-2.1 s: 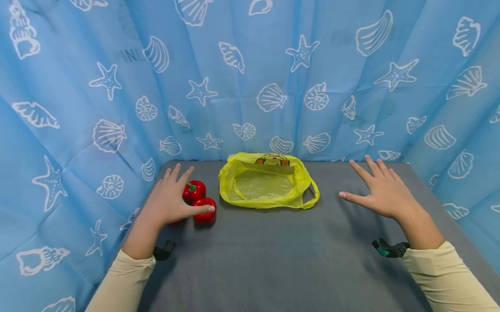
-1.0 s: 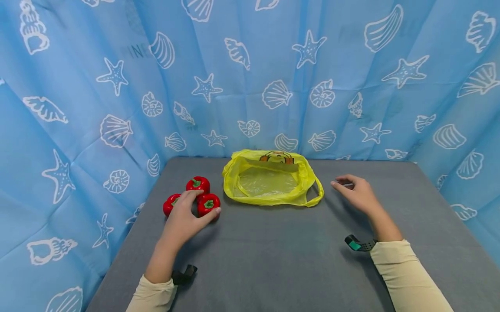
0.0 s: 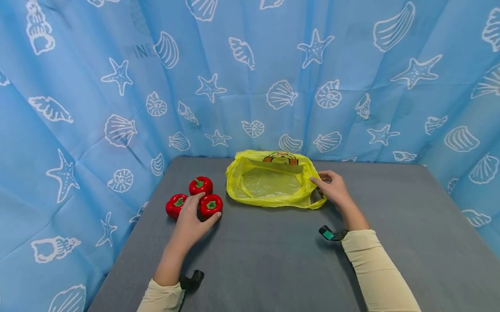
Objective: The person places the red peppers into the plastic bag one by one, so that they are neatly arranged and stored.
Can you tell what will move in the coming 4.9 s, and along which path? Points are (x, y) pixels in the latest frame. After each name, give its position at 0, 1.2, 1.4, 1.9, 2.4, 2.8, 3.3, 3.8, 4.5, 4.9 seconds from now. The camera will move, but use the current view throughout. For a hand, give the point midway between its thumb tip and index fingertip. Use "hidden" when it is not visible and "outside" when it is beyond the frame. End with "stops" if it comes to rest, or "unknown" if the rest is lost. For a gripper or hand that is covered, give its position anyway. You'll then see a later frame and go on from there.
red bell pepper: (211, 206) (211, 207) (212, 207) (212, 207) (214, 206) (218, 203) (226, 195) (242, 189) (268, 181) (280, 179)
left hand: (217, 204) (218, 205) (218, 205) (218, 206) (221, 204) (225, 201) (234, 194) (250, 187) (276, 179) (288, 176)

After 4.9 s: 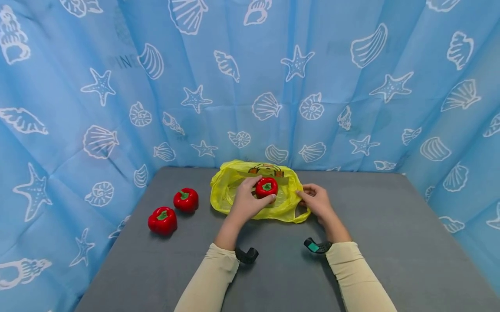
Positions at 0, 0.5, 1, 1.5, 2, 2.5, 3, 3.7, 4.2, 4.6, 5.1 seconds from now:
red bell pepper: (266, 188) (274, 193) (277, 198) stops
left hand: (274, 185) (281, 191) (284, 195) (283, 197) (271, 190) (250, 181) (223, 175) (196, 178) (184, 186) (176, 195) (166, 211)

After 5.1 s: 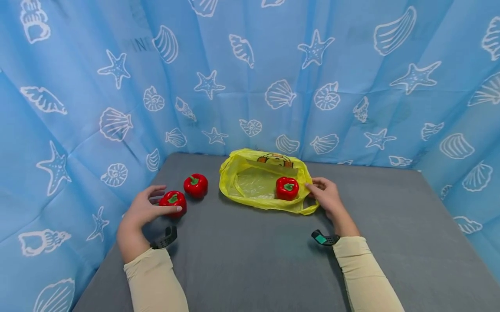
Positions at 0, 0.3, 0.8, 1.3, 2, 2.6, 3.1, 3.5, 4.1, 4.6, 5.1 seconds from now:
red bell pepper: (173, 205) (173, 205) (172, 203) (169, 199) (174, 184) (190, 176) (199, 173) (207, 173) (217, 174) (225, 175) (233, 176)
left hand: (177, 196) (176, 202) (177, 203) (174, 197) (180, 182) (195, 174) (206, 172) (214, 172) (224, 173) (233, 174) (240, 176)

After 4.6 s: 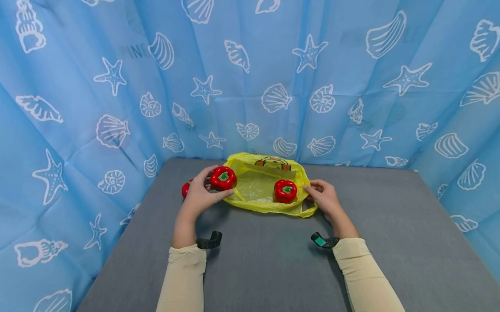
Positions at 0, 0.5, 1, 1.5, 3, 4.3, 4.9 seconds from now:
red bell pepper: (223, 179) (231, 180) (241, 181) (247, 180) (261, 182) (262, 185) (263, 187)
left hand: (230, 178) (238, 179) (248, 180) (254, 180) (269, 181) (269, 185) (270, 186)

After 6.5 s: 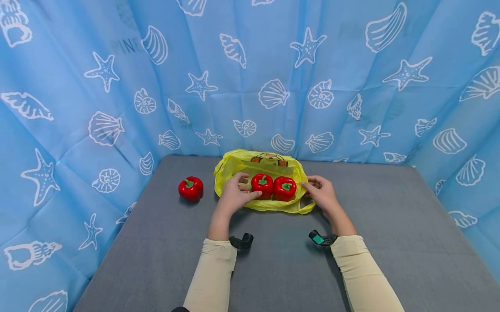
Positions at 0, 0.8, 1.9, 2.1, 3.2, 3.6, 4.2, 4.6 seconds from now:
red bell pepper: (191, 188) (191, 188) (191, 188) (191, 188) (191, 187) (192, 186) (194, 184) (199, 179)
left hand: (260, 183) (230, 172) (193, 178) (195, 181) (196, 185) (198, 185) (201, 180) (206, 176)

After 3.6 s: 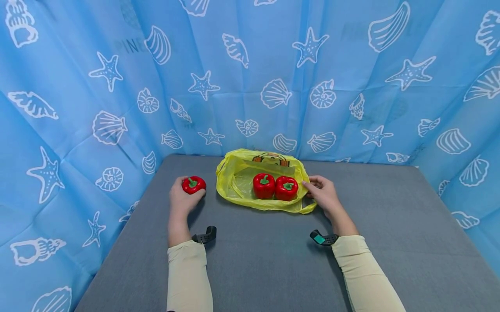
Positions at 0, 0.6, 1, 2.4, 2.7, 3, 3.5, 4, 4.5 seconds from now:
red bell pepper: (194, 185) (196, 183) (201, 179) (221, 175) (226, 175) (230, 177) (234, 179) (237, 181) (238, 181)
left hand: (200, 184) (203, 180) (208, 175) (229, 172) (234, 173) (238, 174) (242, 176) stops

